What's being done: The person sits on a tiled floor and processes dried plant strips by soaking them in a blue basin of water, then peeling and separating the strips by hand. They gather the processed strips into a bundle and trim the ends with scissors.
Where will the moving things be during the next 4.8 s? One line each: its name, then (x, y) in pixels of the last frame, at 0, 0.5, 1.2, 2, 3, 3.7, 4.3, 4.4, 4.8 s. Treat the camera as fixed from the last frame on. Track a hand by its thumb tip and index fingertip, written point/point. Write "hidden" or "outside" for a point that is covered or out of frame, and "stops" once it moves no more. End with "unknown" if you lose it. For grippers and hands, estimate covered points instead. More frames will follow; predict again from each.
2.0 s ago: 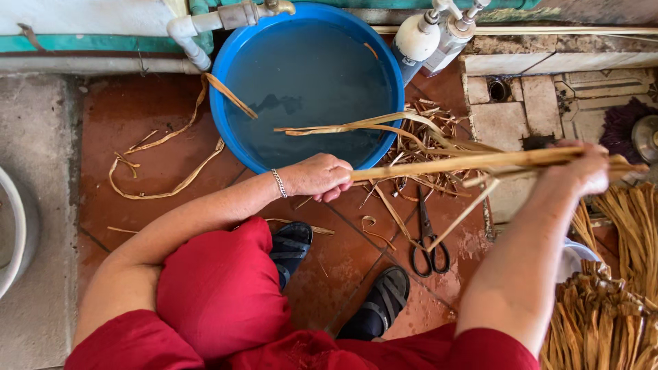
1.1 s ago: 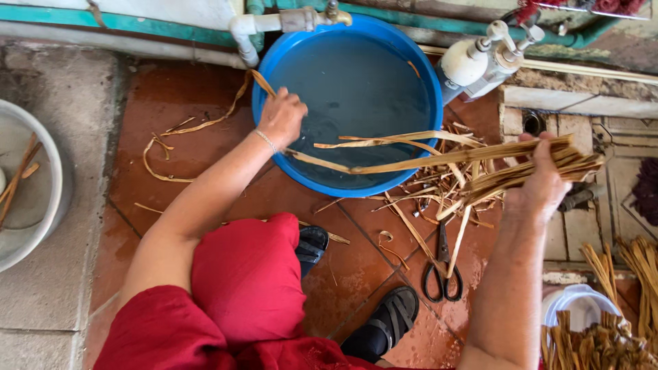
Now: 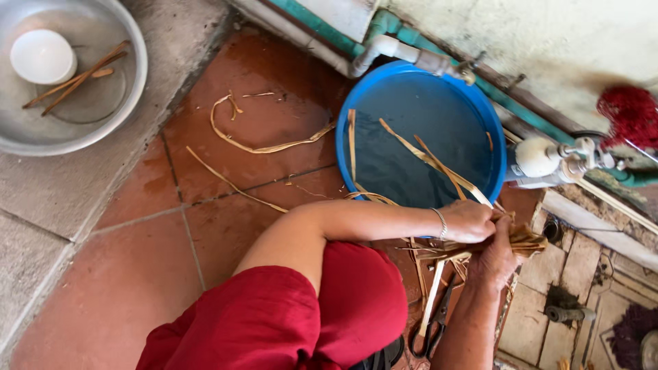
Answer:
small bundle of dried plant strips: (483, 245) (498, 247) (575, 308) (574, 289) (519, 250) (509, 240) (470, 244) (466, 238) (459, 222)
wavy dried plant strip: (358, 190) (373, 199) (488, 249) hidden hidden hidden hidden hidden hidden
curled dried plant strip: (255, 150) (255, 150) (255, 150) (255, 150) (269, 150) (542, 183) (342, 127) (343, 129) (373, 164)
left hand: (494, 225)/(493, 229) (485, 242)/(467, 241) (432, 222)/(414, 227) (319, 96)/(324, 97) (348, 117)/(349, 115) (496, 174)/(500, 173) (410, 173)/(413, 169) (425, 165)/(429, 164) (466, 188)/(462, 192)
right hand: (504, 218)/(506, 217) (535, 230)/(541, 236) outside/(655, 333) outside (561, 217)/(556, 217) (540, 200)/(541, 201) (493, 207)/(491, 211) (486, 205)/(485, 208) (471, 191)/(479, 191)

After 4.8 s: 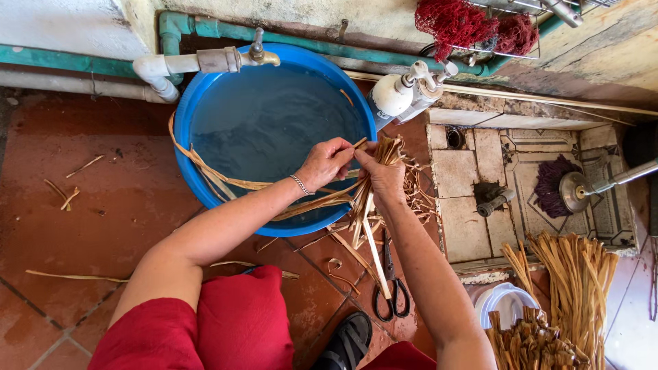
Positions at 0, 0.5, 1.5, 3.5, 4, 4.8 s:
small bundle of dried plant strips: (362, 185) (355, 189) (390, 173) (404, 159) (353, 167) (271, 181)
thin long dried plant strip: (118, 280) (118, 280) (118, 280) (118, 280) (118, 280) (166, 272)
left hand: (353, 150)/(353, 155) (357, 156)/(357, 163) (372, 170)/(368, 182) unknown
right hand: (358, 152)/(366, 148) (367, 145)/(367, 150) (427, 128)/(427, 136) (521, 165)/(532, 165) unknown

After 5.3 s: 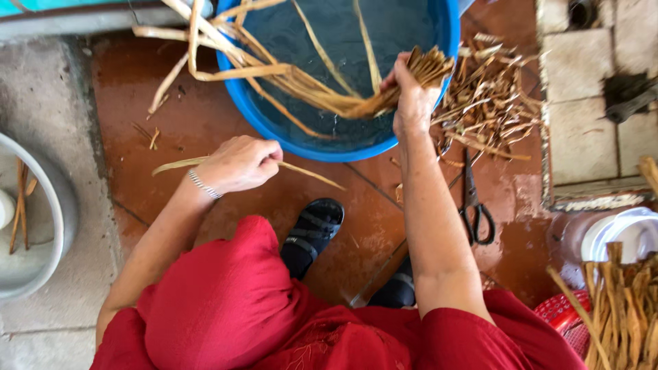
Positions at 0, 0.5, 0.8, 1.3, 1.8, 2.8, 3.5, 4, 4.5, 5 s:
small bundle of dried plant strips: (344, 101) (344, 129) (338, 128) (336, 117) (404, 93) (404, 95) (345, 73) (344, 93) (420, 22) outside
thin long dried plant strip: (252, 159) (330, 65) (255, 127) (269, 126) hidden hidden hidden hidden hidden hidden
left hand: (276, 160)/(275, 159) (327, 73)/(322, 58) (352, 70)/(353, 70) (386, 77)/(394, 79) (374, 103)/(363, 114) (394, 137)/(423, 48) (338, 110)/(312, 85) (317, 118)/(313, 115) (392, 63)/(395, 21) outside
right hand: (395, 65)/(398, 61) (383, 82)/(384, 82) (372, 86)/(374, 84) (391, 72)/(397, 65) (540, 59)/(533, 59) (510, 57)/(490, 81) (375, 60)/(407, 33) (359, 99)/(365, 80) (384, 79)/outside (534, 61)/(548, 45)

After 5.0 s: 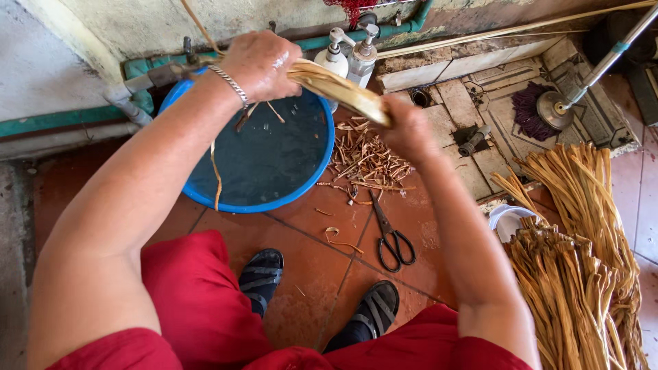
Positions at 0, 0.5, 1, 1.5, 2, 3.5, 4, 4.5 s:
small bundle of dried plant strips: (334, 87) (403, 133) (414, 154) (407, 130) (320, 133) outside (535, 322) hidden
left hand: (296, 89)/(288, 70) (325, 157)/(322, 146) (306, 178)/(314, 144) (357, 169)/(348, 185) (325, 162)/(331, 156) (521, 196)/(584, 177) (461, 266)/(505, 257) (419, 301)/(432, 288)
right hand: (378, 120)/(380, 109) (463, 131)/(469, 138) (493, 157)/(502, 167) (432, 169)/(445, 161) (340, 195)/(353, 150) unknown

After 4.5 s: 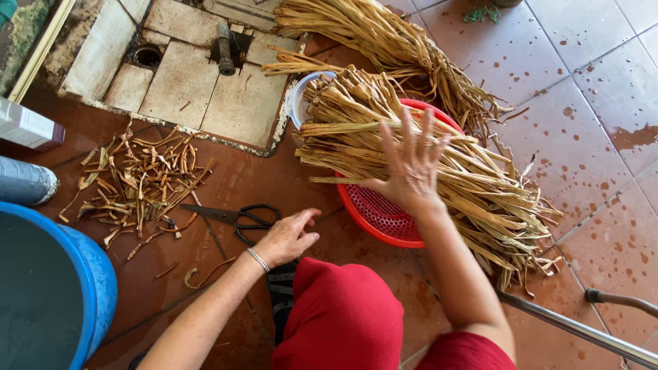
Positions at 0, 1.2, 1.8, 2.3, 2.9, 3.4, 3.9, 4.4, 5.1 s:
large tied bundle of dried plant strips: (386, 46) (386, 46) (386, 46) (387, 40) (369, 39) outside (143, 41) (53, 205) (100, 200)
red plastic colander: (399, 180) (429, 194) (504, 217) (504, 217) (504, 217) (504, 217) hidden hidden hidden
thick pile of trimmed plant strips: (432, 170) (450, 176) (551, 197) stops
left hand: (314, 237)/(315, 213) (243, 263)/(245, 251) (242, 255)/(244, 245) (233, 250)/(235, 241) (220, 286)/(221, 276) (234, 246)/(238, 237) (178, 120)/(43, 11) (1, 294)/outside (106, 258)/(101, 252)
right hand: (366, 187)/(393, 120) (407, 228)/(405, 222) (457, 200)/(435, 200) (420, 102)/(457, 70) (421, 109)/(446, 90) outside (138, 16)/(149, 10) (83, 222)/(91, 212) (123, 258)/(70, 251)

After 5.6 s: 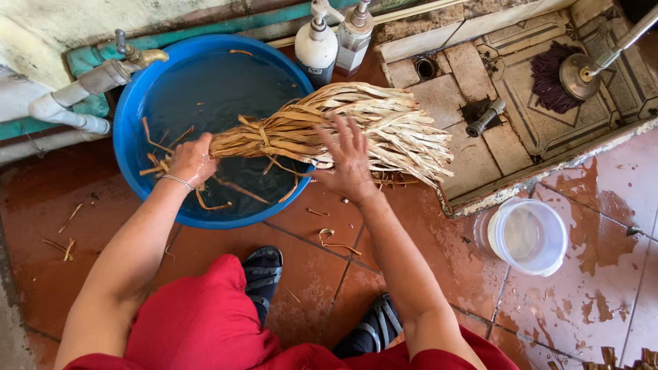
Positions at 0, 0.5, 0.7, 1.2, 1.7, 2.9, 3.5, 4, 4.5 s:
large tied bundle of dried plant strips: (324, 132) (323, 132) (325, 132) (325, 129) (310, 121) (330, 116) (376, 89) hidden hidden
left hand: (219, 155)/(215, 140) (246, 181)/(227, 116) (289, 173)/(272, 102) (269, 151)/(264, 135) (240, 165)/(225, 109) (301, 125)/(294, 114) outside unknown
right hand: (313, 174)/(319, 126) (331, 172)/(344, 119) (334, 172)/(343, 123) (360, 167)/(375, 130) (384, 161)/(399, 138) (307, 136)/(314, 110) (503, 90)/(492, 98) (520, 40)/(501, 53) (439, 39)/(430, 51)

